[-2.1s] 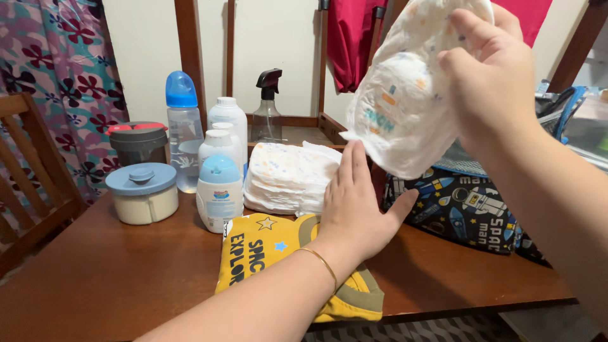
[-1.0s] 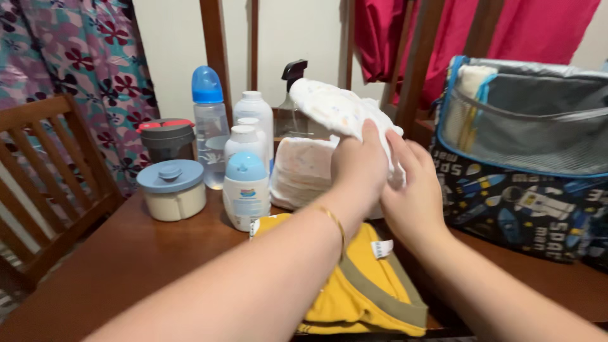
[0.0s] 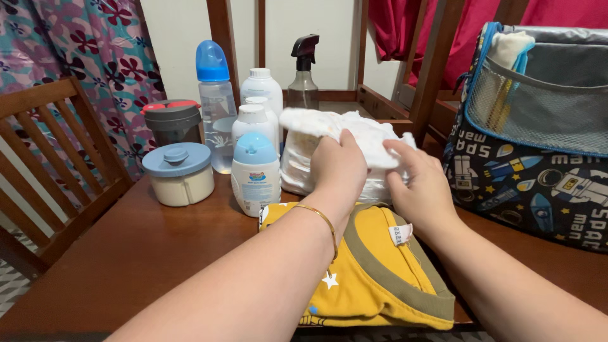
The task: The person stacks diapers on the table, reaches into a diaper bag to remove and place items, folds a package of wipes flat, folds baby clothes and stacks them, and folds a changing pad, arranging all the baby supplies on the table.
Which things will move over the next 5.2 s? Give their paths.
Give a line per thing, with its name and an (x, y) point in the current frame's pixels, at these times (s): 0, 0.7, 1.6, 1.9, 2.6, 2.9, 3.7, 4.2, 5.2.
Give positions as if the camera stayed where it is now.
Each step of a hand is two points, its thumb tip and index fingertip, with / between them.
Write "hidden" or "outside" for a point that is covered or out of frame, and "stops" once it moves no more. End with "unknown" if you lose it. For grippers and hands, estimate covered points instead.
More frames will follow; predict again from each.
white printed diaper: (347, 131) (359, 134) (334, 132) (335, 133) (340, 134) (339, 129) (347, 135) stops
blue and yellow wipes pack: (509, 90) (509, 90) (509, 90) (509, 90) (509, 90) (509, 90) (509, 90) (509, 90) (553, 73)
left hand: (344, 131)/(345, 147) (339, 134)/(309, 106) (374, 177)/(353, 150) (383, 171)/(348, 149) (372, 177)/(351, 149) (371, 172)/(351, 147) (369, 170)/(352, 142) (492, 134)/(468, 88) (527, 137)/(512, 68)
right hand: (393, 173)/(392, 139) (384, 172)/(400, 150) (373, 159)/(360, 147) (386, 172)/(384, 145) (365, 185)/(377, 146) (361, 189)/(371, 139) (433, 171)/(436, 128) outside (568, 61)/(543, 54)

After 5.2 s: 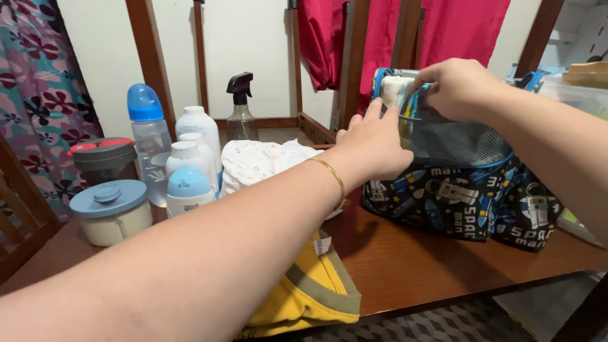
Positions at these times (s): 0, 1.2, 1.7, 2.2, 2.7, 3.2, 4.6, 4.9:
blue and yellow wipes pack: (410, 109) (318, 76) (21, 170) (27, 286) (39, 292) (63, 294) (8, 306) (9, 306)
left hand: (403, 157)/(390, 104) (341, 87)/(311, 42) (16, 149)/(46, 136) outside outside outside (163, 265)/(128, 240) (165, 264)/(132, 239)
right hand: (430, 98)/(415, 92) outside (173, 204)/(168, 195) (161, 254)/(157, 233) (161, 254)/(156, 242) (172, 286)/(164, 262) (195, 271)/(183, 251) (199, 244)/(193, 230)

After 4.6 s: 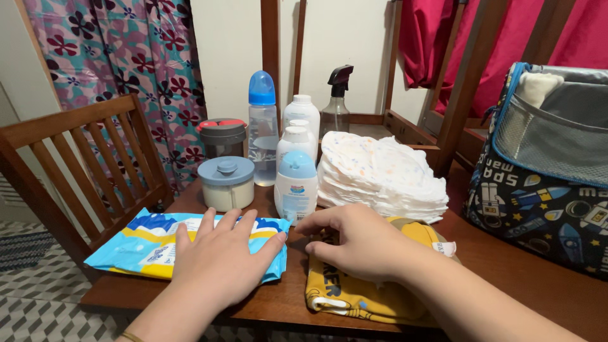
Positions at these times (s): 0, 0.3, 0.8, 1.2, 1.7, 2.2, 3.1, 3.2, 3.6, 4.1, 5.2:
blue and yellow wipes pack: (181, 245) (182, 245) (197, 246) stops
folded cream cloth pad: (534, 95) (534, 95) (534, 95) (534, 95) (534, 95) (540, 79) (590, 13) outside outside (502, 262) (484, 230)
yellow and olive baby shirt: (371, 290) (371, 290) (371, 290) (371, 290) (371, 290) (371, 290) (371, 290) (371, 290) (371, 290) (394, 270) (461, 277)
left hand: (280, 238)/(249, 210) (282, 238)/(252, 210) (334, 224)/(315, 202) (412, 250)/(390, 221) (475, 217)/(442, 205) (459, 234)/(435, 228) (453, 242)/(426, 241) (455, 240)/(427, 240) (448, 194)/(434, 186) (370, 247)/(352, 215) (394, 227)/(386, 211)
right hand: (310, 249)/(297, 229) (318, 225)/(310, 211) (373, 226)/(378, 227) (409, 226)/(397, 223) (546, 84)/(544, 70) (516, 91)/(538, 78) outside outside outside (416, 289)/(413, 235) (510, 207)/(454, 218)

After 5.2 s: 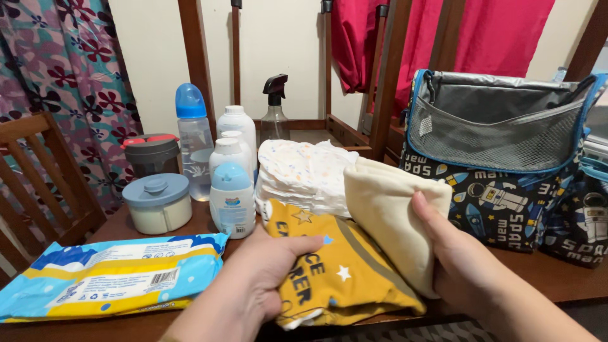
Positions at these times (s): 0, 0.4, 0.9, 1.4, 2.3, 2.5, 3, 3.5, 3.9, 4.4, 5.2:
folded cream cloth pad: (394, 219) (410, 245) (333, 280) (344, 301) stops
yellow and olive baby shirt: (333, 266) (238, 135) (364, 191) (355, 239) (347, 269) (337, 269) (355, 257) (324, 242) (327, 236) (348, 181) (254, 217)
left hand: (320, 226)/(315, 212) (223, 107)/(247, 116) (318, 178)/(339, 179) (322, 213)/(330, 213) (329, 205)/(324, 200) (324, 215)/(325, 219) (353, 220)/(326, 212) (425, 271)/(395, 215) (413, 279)/(398, 220) (316, 153)/(342, 183) (233, 176)/(219, 141)
right hand: (417, 196)/(379, 210) (327, 267)/(333, 229) (370, 219)/(356, 211) (390, 208)/(383, 208) (343, 195)/(330, 188) (333, 218)/(325, 211) (378, 207)/(365, 204) (432, 190)/(398, 199) (420, 205)/(398, 204) (389, 209)/(388, 201) (235, 144)/(242, 154)

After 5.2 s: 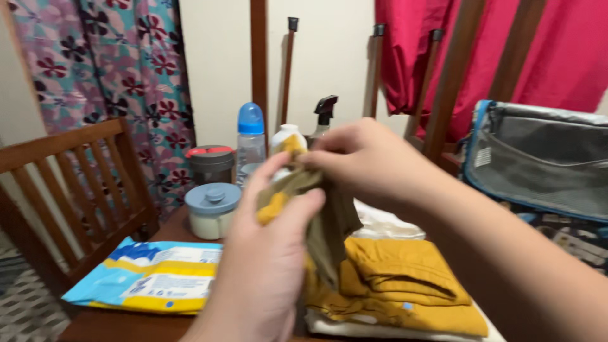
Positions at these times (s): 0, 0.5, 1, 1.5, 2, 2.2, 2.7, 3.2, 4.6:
yellow and olive baby shirt: (328, 237) (295, 286) stops
mustard yellow baby pants: (404, 266) (404, 266) (395, 268) (402, 258) (426, 238) (426, 230) (394, 283) (403, 288) (403, 288)
light blue baby underwear: hidden hidden hidden (395, 251) (442, 183) (491, 178) (453, 267) (431, 257) (436, 274)
left hand: (308, 195)/(294, 160) (157, 215)/(147, 199) (369, 267)/(356, 249) (370, 268)/(353, 247) (368, 236)/(376, 218) (324, 203)/(345, 200) (304, 229)/(309, 219) (409, 306)/(388, 266) (409, 254)/(381, 260)
right hand: (307, 163)/(310, 174) (366, 217)/(360, 208) (400, 286)/(383, 235) (405, 270)/(387, 219) (462, 175)/(448, 166) (507, 179)/(485, 184) (460, 252)/(480, 236) (421, 278)/(435, 252) (437, 263)/(438, 246)

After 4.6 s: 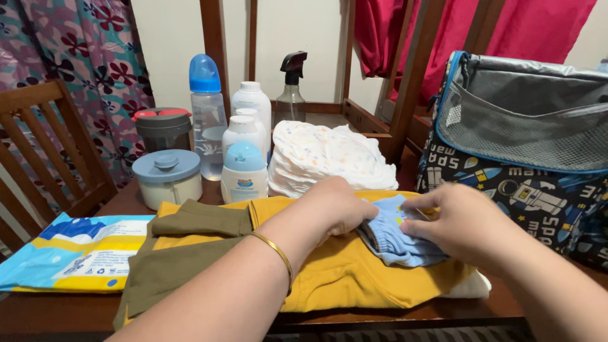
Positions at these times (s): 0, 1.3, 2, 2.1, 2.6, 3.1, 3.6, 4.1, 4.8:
mustard yellow baby pants: (356, 261) (345, 239) (347, 232) (352, 227) (441, 219) (446, 250) (431, 243) (429, 239) (348, 240)
light blue baby underwear: (401, 233) (408, 228) (408, 228) (408, 228) (463, 262) hidden hidden hidden hidden
left hand: (375, 214)/(348, 222) (296, 277)/(270, 266) (281, 243)/(296, 215) (285, 238)/(302, 210) (400, 139)/(414, 134) (447, 212)/(426, 202) (404, 197)/(385, 170) (411, 206)/(360, 182) (328, 216)/(286, 167)
right hand: (403, 222)/(404, 205) (327, 268)/(335, 254) (319, 263)/(335, 244) (328, 256)/(344, 236) (473, 213)/(473, 229) (470, 243)/(472, 264) (463, 240)/(475, 250) (448, 217)/(440, 229) (366, 198)/(373, 179)

